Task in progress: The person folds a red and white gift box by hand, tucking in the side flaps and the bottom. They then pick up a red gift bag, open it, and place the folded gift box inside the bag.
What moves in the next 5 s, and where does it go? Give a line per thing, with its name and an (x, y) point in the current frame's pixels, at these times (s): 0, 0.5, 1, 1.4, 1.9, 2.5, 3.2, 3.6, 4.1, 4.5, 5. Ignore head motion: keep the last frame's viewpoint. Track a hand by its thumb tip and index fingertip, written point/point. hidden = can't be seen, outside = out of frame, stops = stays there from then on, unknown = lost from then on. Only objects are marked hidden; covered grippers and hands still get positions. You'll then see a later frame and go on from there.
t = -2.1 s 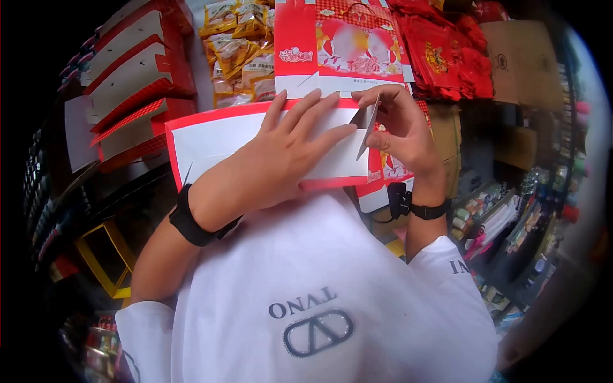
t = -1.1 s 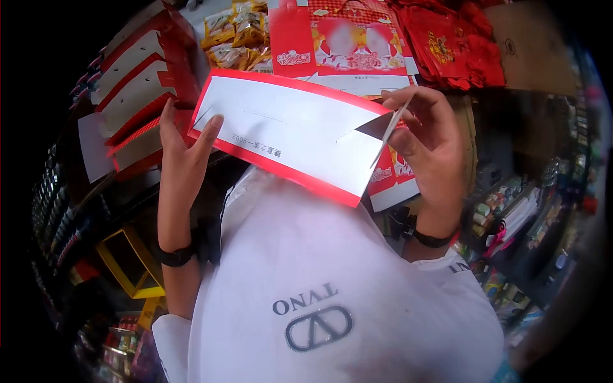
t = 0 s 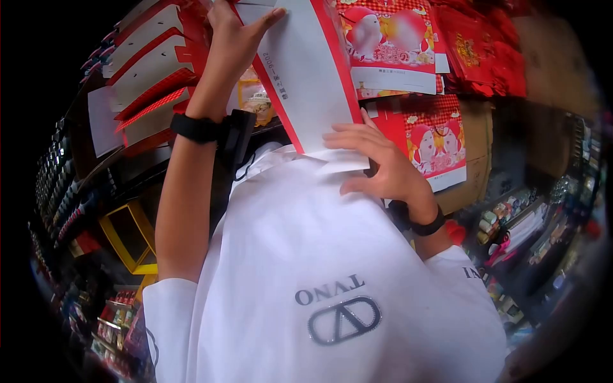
red and white gift box: (306, 75) (278, 70) (274, 73) (289, 71) (276, 54) (273, 51) (279, 34) (287, 29) (290, 28) stops
left hand: (276, 13)/outside (243, 17)/outside (263, 31)/(210, 17) (269, 31)/(223, 13) (298, 83)/(248, 51) (292, 71)/(253, 53) (287, 76)/(253, 46) (286, 129)/(283, 47) unknown
right hand: (339, 185)/(332, 150) (311, 122)/(337, 109) (311, 113)/(335, 107) (316, 106)/(348, 83) (302, 93)/(319, 69) (299, 88)/(311, 65) (328, 74)/(343, 57) (322, 77)/(339, 56) (326, 79)/(338, 61) (328, 79)/(340, 63) unknown

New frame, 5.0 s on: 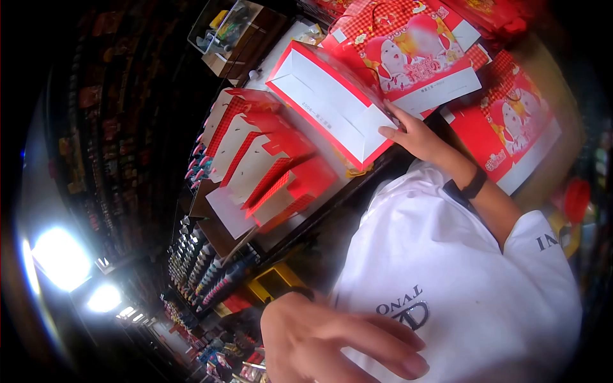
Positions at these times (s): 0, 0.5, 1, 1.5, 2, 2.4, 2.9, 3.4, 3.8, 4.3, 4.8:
red and white gift box: (331, 101) (332, 101) (327, 99) (318, 100) (313, 106) (311, 108) (311, 108) (318, 107) (333, 100) (344, 87) (348, 83)
left hand: outside outside (361, 150)/(319, 131) (356, 132)/(309, 129) (342, 145)/(329, 143) (343, 142)/(333, 142) (355, 140)/(324, 135) (355, 138)/(321, 137) (370, 137)/(320, 134) (400, 127)/(360, 105) (396, 128)/(345, 107)

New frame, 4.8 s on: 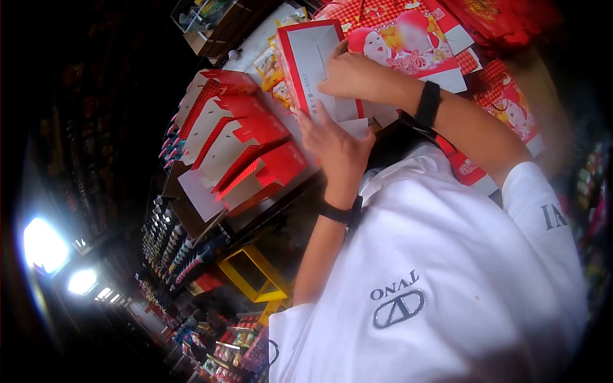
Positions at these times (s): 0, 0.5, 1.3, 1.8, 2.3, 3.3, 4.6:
red and white gift box: (322, 79) (311, 87) (286, 110) (276, 116) (272, 116) (274, 117) (258, 131)
left hand: (367, 128)/(315, 104) (348, 130)/(296, 109) (303, 154)/(267, 132) (288, 153)/(264, 136) (284, 149)/(258, 135) (318, 168)/(262, 136) (305, 187)/(297, 187)
right hand: (329, 90)/(337, 45) (314, 90)/(329, 47) (310, 140)/(315, 107) (307, 158)/(309, 135) (309, 168)/(308, 165) (318, 159)/(298, 121) (299, 163)/(289, 121)

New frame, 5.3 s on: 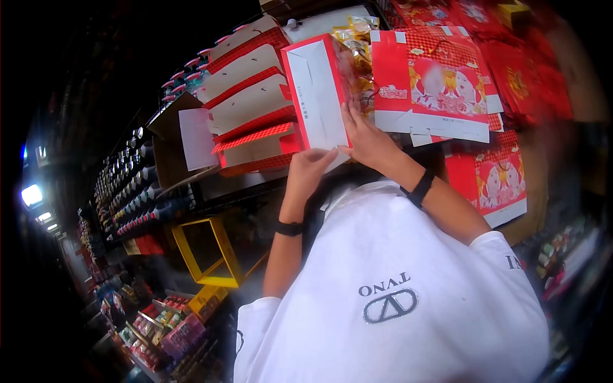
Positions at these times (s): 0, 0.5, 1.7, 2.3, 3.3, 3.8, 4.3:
red and white gift box: (320, 94) (320, 89) (322, 84) (319, 84) (312, 82) (312, 84) (323, 83)
left hand: (335, 152)/(332, 158) (335, 148)/(331, 153) (350, 139)/(344, 143) (332, 122)/(329, 128) (325, 131)/(324, 132) (327, 137)/(321, 141) (324, 128)/(318, 126)
right hand: (341, 147)/(345, 105) (344, 135)/(350, 102) (352, 121)/(353, 106) (350, 120)/(352, 110) (345, 123)/(346, 107) stops

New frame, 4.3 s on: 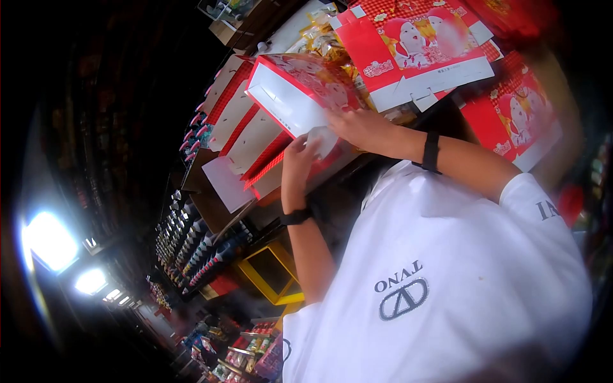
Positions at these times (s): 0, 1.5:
left hand: (319, 137)/(317, 135) (321, 129)/(311, 116)
right hand: (337, 125)/(333, 115) (329, 130)/(329, 90)

